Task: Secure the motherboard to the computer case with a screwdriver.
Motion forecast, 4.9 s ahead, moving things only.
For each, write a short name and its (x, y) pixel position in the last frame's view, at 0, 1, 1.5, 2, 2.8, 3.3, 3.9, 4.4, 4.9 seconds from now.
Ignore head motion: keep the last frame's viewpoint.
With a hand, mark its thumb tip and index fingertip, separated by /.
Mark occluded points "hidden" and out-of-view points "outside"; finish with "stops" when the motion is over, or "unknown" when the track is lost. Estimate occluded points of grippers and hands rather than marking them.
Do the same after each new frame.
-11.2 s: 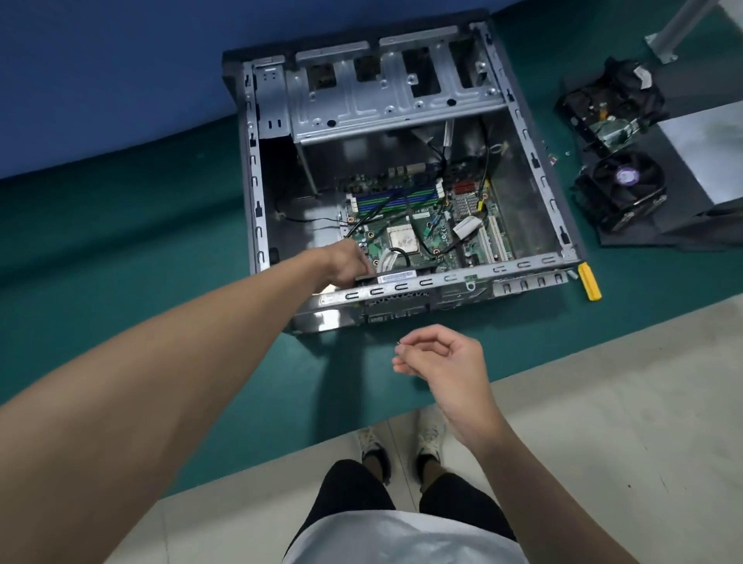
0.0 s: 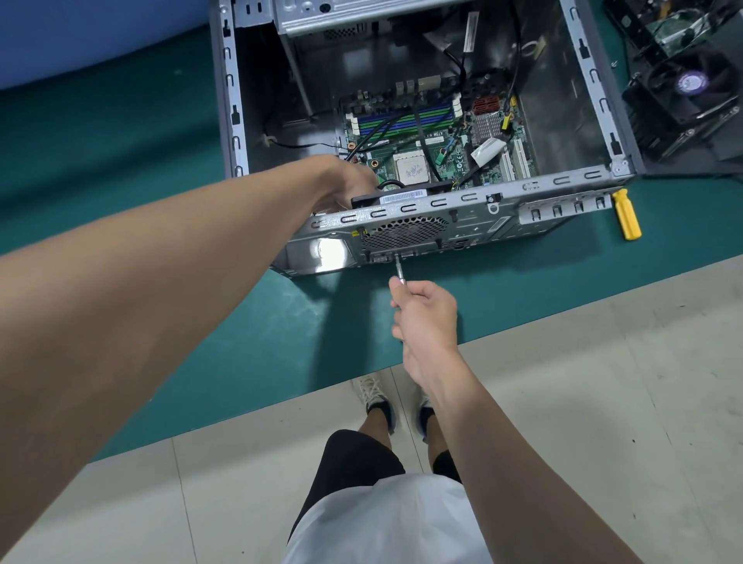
right hand: (392, 278)/(394, 292) (391, 276)/(396, 287) (395, 278)/(387, 287) (398, 277)/(385, 287) (398, 276)/(387, 284) (395, 273)/(395, 282) (399, 273)/(383, 283) (398, 266)/(391, 296) (395, 270)/(387, 278)

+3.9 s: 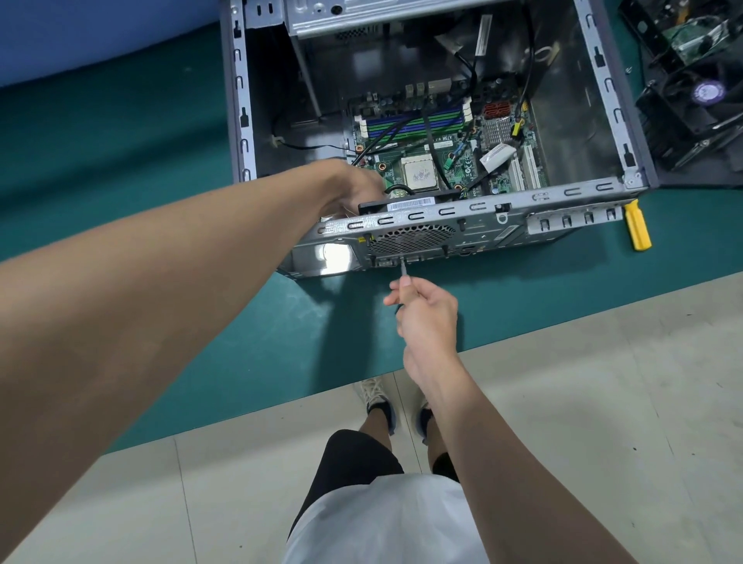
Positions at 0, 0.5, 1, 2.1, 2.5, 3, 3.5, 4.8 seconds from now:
slim silver screwdriver: (404, 270) (404, 268) (402, 268) (403, 266) (405, 272) (461, 75) (387, 89) hidden
left hand: (374, 220)/(368, 222) (372, 218)/(365, 222) (381, 220)/(371, 221) (380, 221)/(374, 223) (377, 209)/(375, 214) (351, 28)/outside (323, 10)/outside outside
right hand: (404, 278)/(388, 288) (403, 271)/(395, 301) (401, 275)/(392, 284) (403, 272)/(391, 290) (403, 273)/(405, 302) (448, 84)/(458, 120) (379, 91)/(409, 107) outside

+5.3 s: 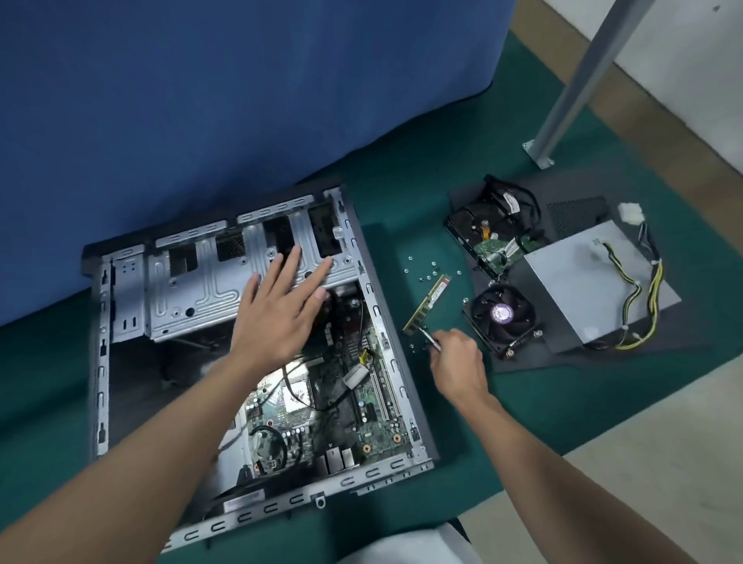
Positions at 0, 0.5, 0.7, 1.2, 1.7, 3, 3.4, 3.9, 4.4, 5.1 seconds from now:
slim silver screwdriver: (431, 338) (430, 337) (441, 318) (307, 321) (229, 354) (258, 328) (251, 327) (242, 326) (234, 325) (236, 325)
small silver screw: hidden hidden (419, 321) (271, 325) (215, 360) hidden hidden hidden hidden hidden
left hand: (321, 288)/(327, 254) (321, 289)/(328, 256) (316, 282)/(320, 249) (268, 332)/(270, 321) (224, 360)/(221, 355) (224, 345)/(223, 346) (229, 356)/(231, 356) (233, 351)/(234, 352) stops
right hand: (437, 347)/(433, 344) (434, 341)/(434, 345) (423, 318)/(425, 329) (273, 329)/(274, 332) (216, 360)/(201, 368) (274, 335)/(272, 350) (275, 320)/(277, 321) (249, 323)/(256, 319) (242, 319)/(244, 315) (234, 306)/(242, 319)

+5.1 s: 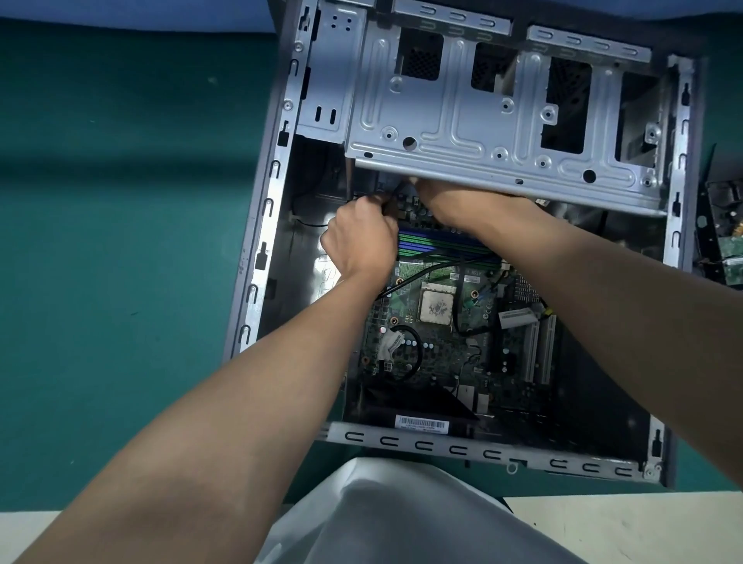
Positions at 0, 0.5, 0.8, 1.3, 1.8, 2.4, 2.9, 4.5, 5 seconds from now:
left hand: (376, 220)/(376, 217) (380, 211)/(379, 214) (381, 216)/(381, 230) (393, 230)/(386, 235) (404, 248)/(387, 226) (407, 255)/(382, 226) (406, 255)/(385, 225) (407, 258)/(394, 255) (408, 255)/(392, 249)
right hand: (410, 160)/(417, 184) (400, 167)/(395, 180) (403, 162)/(403, 182) (397, 179)/(398, 195) (412, 193)/(416, 189) (412, 188)/(417, 188) (406, 183)/(409, 185) (398, 162)/(403, 167) (396, 139)/(376, 156)

